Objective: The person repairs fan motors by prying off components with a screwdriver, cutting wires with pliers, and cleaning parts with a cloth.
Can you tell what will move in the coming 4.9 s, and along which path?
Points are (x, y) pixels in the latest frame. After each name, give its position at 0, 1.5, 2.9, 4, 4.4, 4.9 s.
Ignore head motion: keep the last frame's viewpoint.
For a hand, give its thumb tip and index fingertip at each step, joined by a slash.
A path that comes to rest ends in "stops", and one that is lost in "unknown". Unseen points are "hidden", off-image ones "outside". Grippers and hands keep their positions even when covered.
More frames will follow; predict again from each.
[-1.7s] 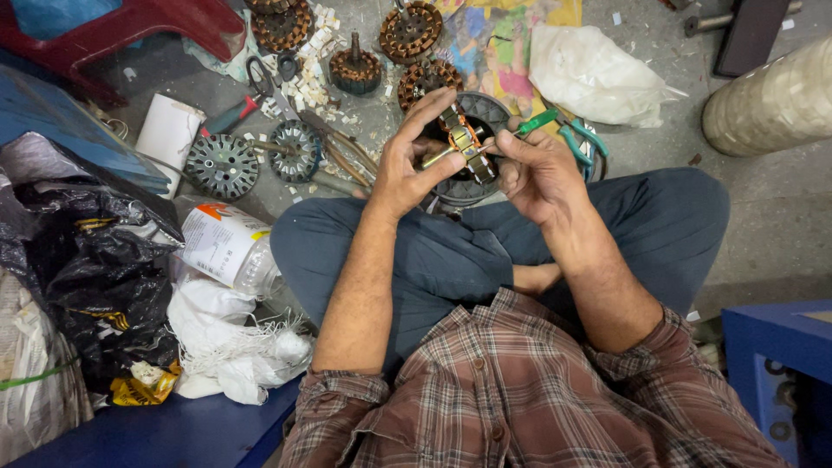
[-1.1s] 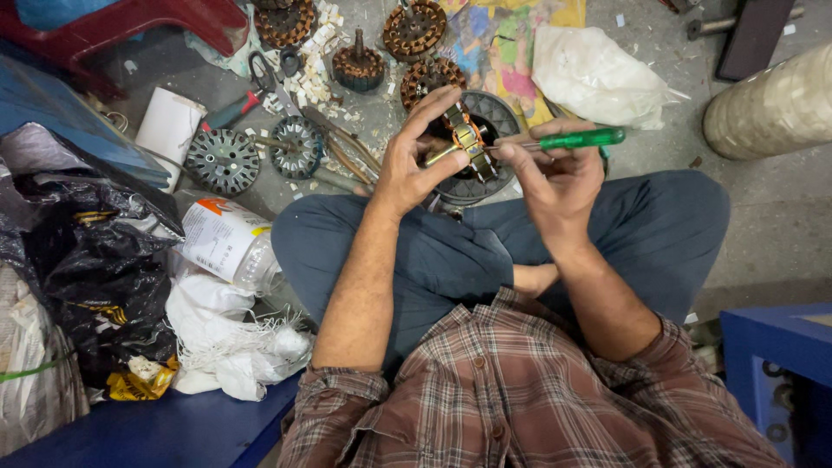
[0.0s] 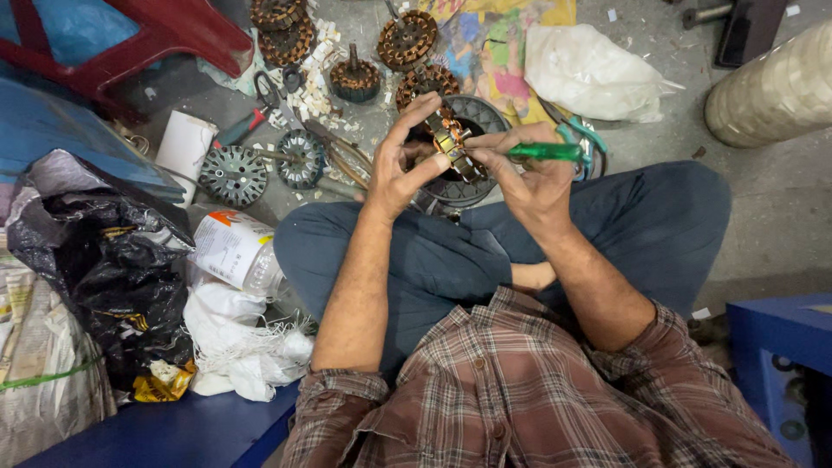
green-handled screwdriver: (520, 152) hidden (545, 104) (431, 120) (430, 132) (460, 156)
left hand: (441, 163)/(435, 104) (466, 200)/(443, 105) (427, 170)/(427, 102) (426, 168)/(430, 111) (428, 170)/(432, 110) (431, 172)/(436, 113)
right hand: (482, 154)/(502, 145) (567, 84)/(567, 66) (548, 114)/(574, 89) (454, 128)/(465, 90) (452, 141)/(461, 108) (464, 152)/(468, 144)

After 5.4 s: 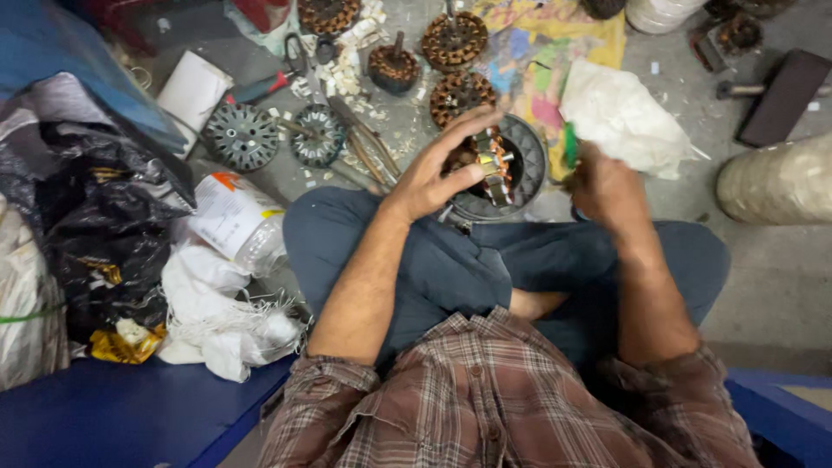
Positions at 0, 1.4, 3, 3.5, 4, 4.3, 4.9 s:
copper-wound fan stator with shaft: (491, 165) (501, 159) stops
green-handled screwdriver: (571, 153) (563, 201) stops
left hand: (481, 174)/(495, 118) (476, 152)/(489, 110) unknown
right hand: (567, 181)/(580, 161) (600, 100)/(611, 100) (596, 90)/(591, 82) (587, 88)/(582, 80) (581, 79)/(580, 67) (580, 81)/(578, 72) (605, 82)/(612, 74)

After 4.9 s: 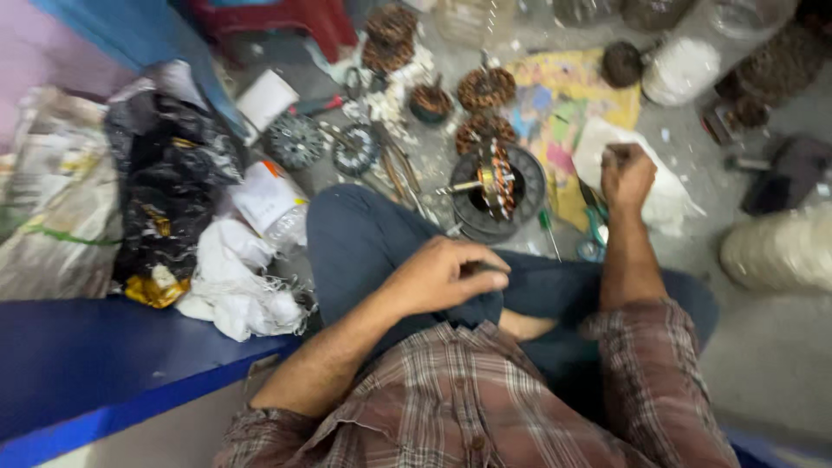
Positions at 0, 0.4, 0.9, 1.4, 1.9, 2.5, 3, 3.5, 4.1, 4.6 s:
small white insulation strip: hidden hidden (498, 236) (512, 216) (526, 197) (517, 194) (517, 195) (517, 194) hidden hidden
left hand: (501, 284)/(503, 273) (505, 259)/(507, 248) (492, 240)/(493, 231) (491, 242)/(486, 234) (502, 202)/(503, 149) (503, 203)/(506, 153) (503, 205)/(505, 156) (502, 203)/(506, 155) (504, 200)/(509, 157) (501, 208)/(505, 159)
right hand: (605, 153)/(612, 147) (605, 172)/(608, 164) (509, 243)/(510, 231) (500, 244)/(507, 233) (528, 208)/(532, 193) (526, 206)/(529, 195) (527, 206)/(527, 195) (527, 204)/(529, 193) (526, 206)/(528, 197) (521, 206)/(524, 200)

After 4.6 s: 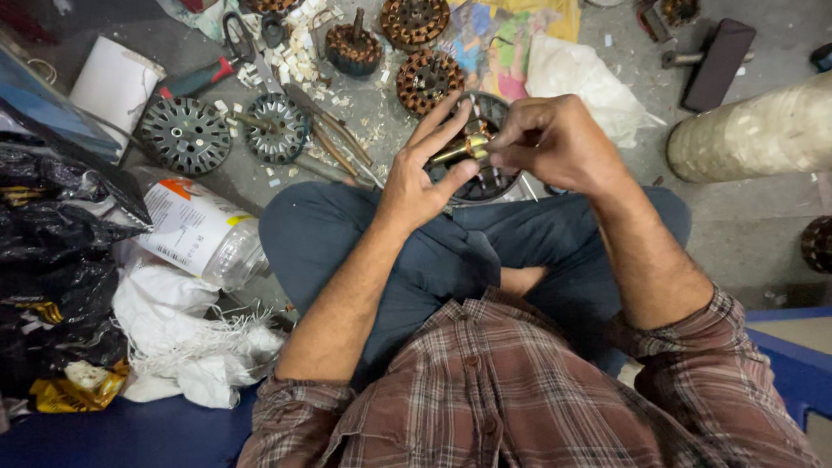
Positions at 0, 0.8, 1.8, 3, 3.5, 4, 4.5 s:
copper-wound fan stator with shaft: (477, 146) (469, 146) (464, 144) (446, 138) (461, 139) (468, 137) (463, 133)
green-handled screwdriver: (528, 186) (528, 186) (528, 186) hidden (571, 134) (550, 144) (487, 159)
left hand: (475, 169)/(467, 108) (462, 165)/(459, 148) (457, 160)/(456, 149) (471, 185)/(433, 68) (485, 191)/(454, 80) (472, 164)/(460, 87) (472, 167)/(464, 87)
right hand: (495, 160)/(497, 152) (492, 157)/(491, 143) (483, 149)/(492, 139) (508, 169)/(519, 159) (550, 142)/(571, 123) (512, 152)/(545, 129) (472, 160)/(481, 140)

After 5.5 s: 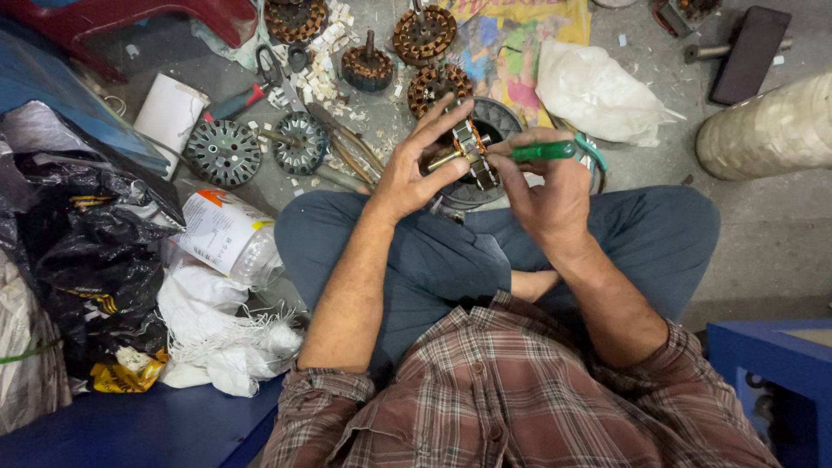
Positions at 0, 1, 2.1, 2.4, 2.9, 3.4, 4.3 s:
green-handled screwdriver: (523, 153) (532, 133) (505, 103) (499, 97) (515, 138) (521, 119) (517, 117)
left hand: (464, 168)/(466, 107) (459, 167)/(458, 110) (476, 185)/(445, 157) (476, 187)/(445, 167) (475, 186)/(445, 170) (474, 184)/(450, 160) (476, 185)/(454, 161)
right hand: (495, 158)/(520, 138) (493, 146)/(524, 126) (477, 126)/(497, 92) (478, 128)/(495, 90) (481, 149)/(505, 127) (489, 140)/(516, 110) (488, 139)/(508, 108)

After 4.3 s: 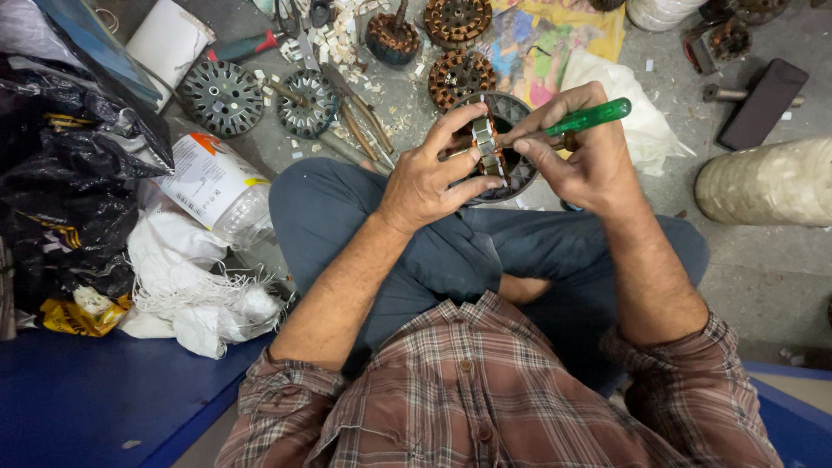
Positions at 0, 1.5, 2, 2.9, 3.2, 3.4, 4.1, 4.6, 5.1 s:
copper-wound fan stator with shaft: (487, 144) (499, 155) (499, 155) (499, 155) (499, 155) (499, 155) (515, 155) (515, 154) (519, 159)
green-handled screwdriver: (559, 127) (551, 201) stops
small white insulation strip: hidden hidden hidden (514, 252) (499, 258) (507, 238) (535, 166) (531, 163) hidden
left hand: (498, 189)/(481, 160) (423, 112)/(428, 117) (427, 112)/(430, 117) (507, 258)/(504, 246) (491, 265)/(487, 256) (493, 264)/(490, 255) (509, 174)/(512, 116) (513, 174)/(514, 117) (510, 174)/(517, 122)
right hand: (521, 144)/(550, 117) (609, 93)/(612, 88) (619, 94)/(621, 91) (528, 266)/(534, 248) (514, 269)/(513, 254) (511, 264)/(514, 251) (543, 179)/(546, 164) stops

